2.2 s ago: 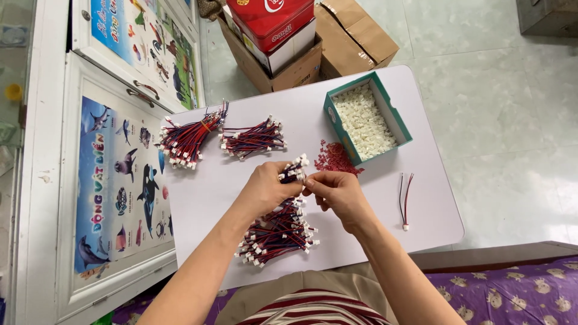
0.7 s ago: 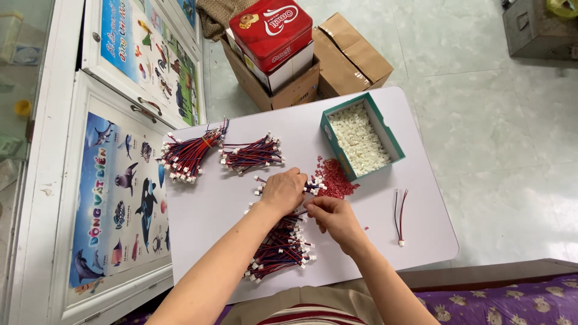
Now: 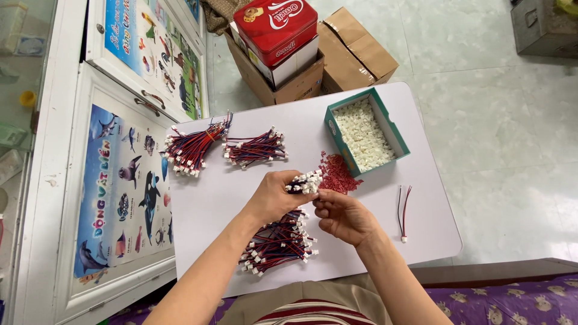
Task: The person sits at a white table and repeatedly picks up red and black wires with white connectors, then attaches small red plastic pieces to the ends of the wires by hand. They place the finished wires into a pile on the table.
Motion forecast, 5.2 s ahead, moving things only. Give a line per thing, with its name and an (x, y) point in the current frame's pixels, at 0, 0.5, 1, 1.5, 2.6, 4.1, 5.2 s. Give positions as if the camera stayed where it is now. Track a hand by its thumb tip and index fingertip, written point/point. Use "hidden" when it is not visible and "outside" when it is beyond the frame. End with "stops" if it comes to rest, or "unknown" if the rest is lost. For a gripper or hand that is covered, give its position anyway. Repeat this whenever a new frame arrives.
bunch of wires with white connectors: (300, 184) (301, 191) (297, 194) (290, 185) (300, 181) (289, 182) (292, 161)
left hand: (314, 196)/(311, 187) (308, 202)/(307, 194) (302, 202)/(306, 191) (300, 199)/(299, 196) (312, 188)/(307, 187) (305, 194)/(304, 192) (300, 170)/(293, 164)
right hand: (324, 192)/(320, 194) (323, 193)/(326, 186) (316, 194)/(313, 200) (306, 195)/(304, 201) (319, 189)/(314, 192) (313, 192)/(310, 198) (318, 214)/(317, 212)

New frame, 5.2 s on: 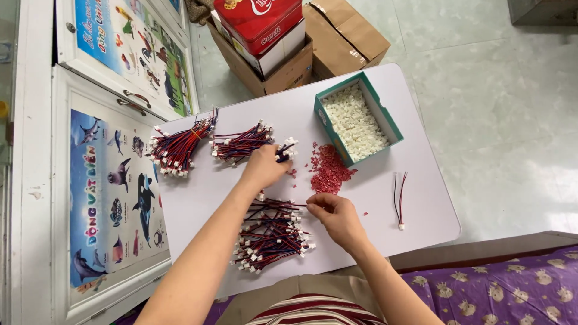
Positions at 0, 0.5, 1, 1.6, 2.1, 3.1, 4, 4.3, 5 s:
bunch of wires with white connectors: (281, 154) (299, 182) (292, 177) (285, 184) (278, 177) (286, 169) (286, 187) (288, 187) (279, 180)
single wire with white connectors: (289, 204) (295, 203) (304, 186) hidden hidden hidden hidden hidden hidden
left hand: (290, 162)/(283, 157) (295, 191)/(291, 183) (306, 183)/(301, 178) (296, 191)/(293, 184) (295, 188)/(298, 185) (283, 181)/(279, 166) (297, 193)/(290, 188) (299, 193)/(298, 186) (295, 193)/(298, 193)
right hand: (310, 207)/(309, 205) (308, 199)/(306, 199) (312, 180)/(307, 187) (310, 184)/(305, 191) (306, 184)/(301, 191) (303, 204)/(302, 203) (306, 191)/(300, 197) stops

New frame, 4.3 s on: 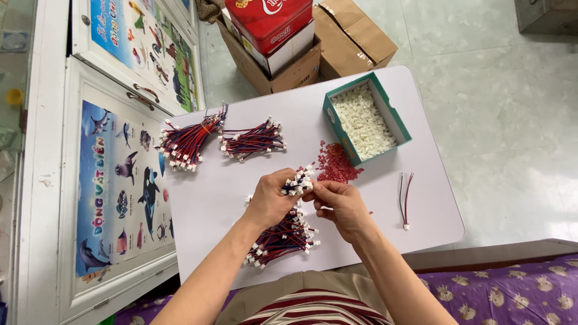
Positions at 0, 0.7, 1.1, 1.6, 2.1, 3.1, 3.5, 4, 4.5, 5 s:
bunch of wires with white connectors: (296, 183) (287, 176) (289, 174) (289, 180) (289, 177) (313, 160) (299, 164) (291, 183) (291, 188) (287, 177)
left hand: (307, 189)/(306, 183) (303, 189)/(305, 190) (303, 188)/(304, 185) (305, 189)/(300, 189) (303, 191)/(301, 189) (316, 172)/(307, 160) (308, 176)/(303, 176) (302, 192)/(299, 183) (302, 195)/(296, 189) (302, 189)/(302, 186)
right hand: (317, 184)/(311, 192) (314, 187)/(308, 193) (311, 185)/(306, 193) (314, 186)/(309, 193) (307, 187)/(301, 192) (313, 193)/(311, 192) (315, 181)/(308, 185) (311, 187)/(311, 177) (311, 190)/(311, 197) (309, 187)/(308, 194)

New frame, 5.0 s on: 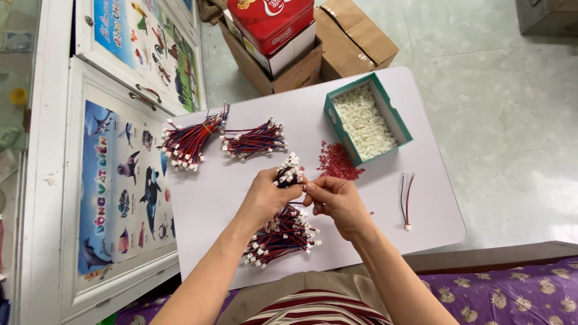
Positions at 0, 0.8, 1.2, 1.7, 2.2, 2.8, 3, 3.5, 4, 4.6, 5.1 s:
bunch of wires with white connectors: (287, 175) (298, 164) (293, 163) (290, 168) (289, 170) (282, 162) (292, 163) (300, 172) (291, 178) (291, 185) (282, 174)
single wire with white connectors: hidden (290, 200) (293, 189) (298, 187) (303, 183) (297, 187) (299, 189) (308, 184) hidden hidden hidden
left hand: (302, 187)/(303, 185) (300, 174)/(291, 167) (300, 175)/(295, 173) (303, 180)/(300, 185) (305, 184)/(300, 187) (297, 174)/(290, 169) (303, 173)/(297, 166) (308, 180)/(304, 171) (302, 188)/(300, 184) (298, 189)/(296, 185) (290, 184)/(284, 184)
right hand: (310, 186)/(309, 192) (306, 203)/(305, 199) (308, 181)/(303, 183) (310, 180)/(307, 185) (311, 181)/(309, 182) (318, 180)/(313, 181) (317, 182)/(312, 185) (319, 178)/(313, 182) (315, 183)/(319, 174) (312, 183)/(307, 188) (302, 184)/(299, 188)

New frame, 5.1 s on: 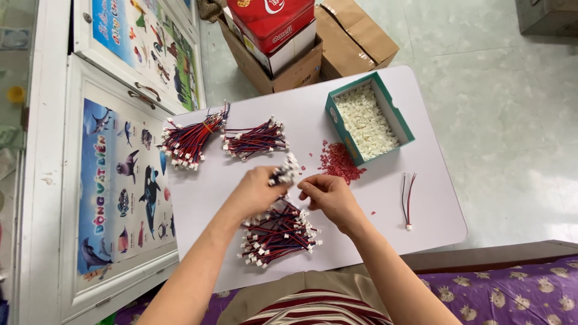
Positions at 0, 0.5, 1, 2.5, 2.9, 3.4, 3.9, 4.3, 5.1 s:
bunch of wires with white connectors: (282, 174) (301, 165) (295, 167) (289, 183) (290, 187) (284, 186) (288, 189) (286, 189) (286, 177)
single wire with white connectors: hidden (289, 206) (303, 187) hidden hidden hidden hidden hidden hidden
left hand: (290, 185)/(284, 185) (301, 176)/(294, 168) (307, 179)/(299, 176) (300, 192)/(295, 184) (302, 195)/(299, 186) (297, 196)/(295, 190) (296, 197)/(294, 188) (295, 197)/(295, 187) (299, 190)/(293, 186)
right hand: (302, 185)/(299, 189) (299, 214)/(304, 211) (316, 182)/(310, 186) (311, 190)/(308, 191) (310, 193)/(307, 195) (310, 186)/(306, 183) (311, 187)/(309, 196) (308, 188)/(308, 197) (304, 186)/(305, 194)

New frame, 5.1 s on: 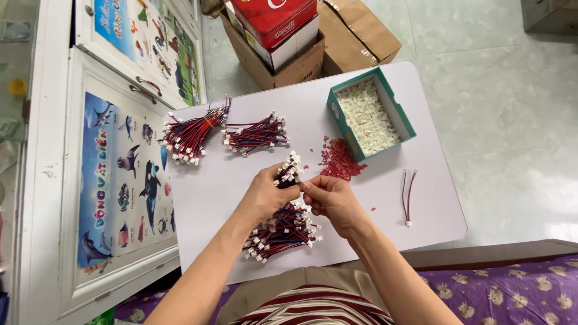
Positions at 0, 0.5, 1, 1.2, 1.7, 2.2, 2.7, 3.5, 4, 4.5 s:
bunch of wires with white connectors: (287, 174) (297, 142) (311, 151) (307, 159) (292, 168) (292, 178) (285, 170) (305, 162) (299, 166) (291, 174)
single wire with white connectors: hidden (274, 201) (302, 181) (308, 176) hidden hidden hidden hidden hidden hidden
single wire with white connectors: hidden hidden hidden hidden hidden hidden hidden (291, 201) (308, 181) hidden
left hand: (300, 188)/(293, 183) (302, 155)/(297, 145) (309, 162)/(304, 152) (310, 170)/(303, 155) (303, 177)/(299, 172) (296, 188)/(295, 178) (300, 185)/(298, 183) (305, 173)/(297, 164) (308, 175)/(302, 169) (302, 186)/(302, 182)
right hand: (305, 183)/(306, 191) (289, 197)/(290, 195) (315, 177)/(311, 178) (317, 170)/(312, 176) (309, 176)/(303, 182) (310, 184)/(306, 188) (306, 183)/(301, 188) (306, 203)/(304, 198) (316, 175)/(310, 182) (317, 179)/(315, 174)

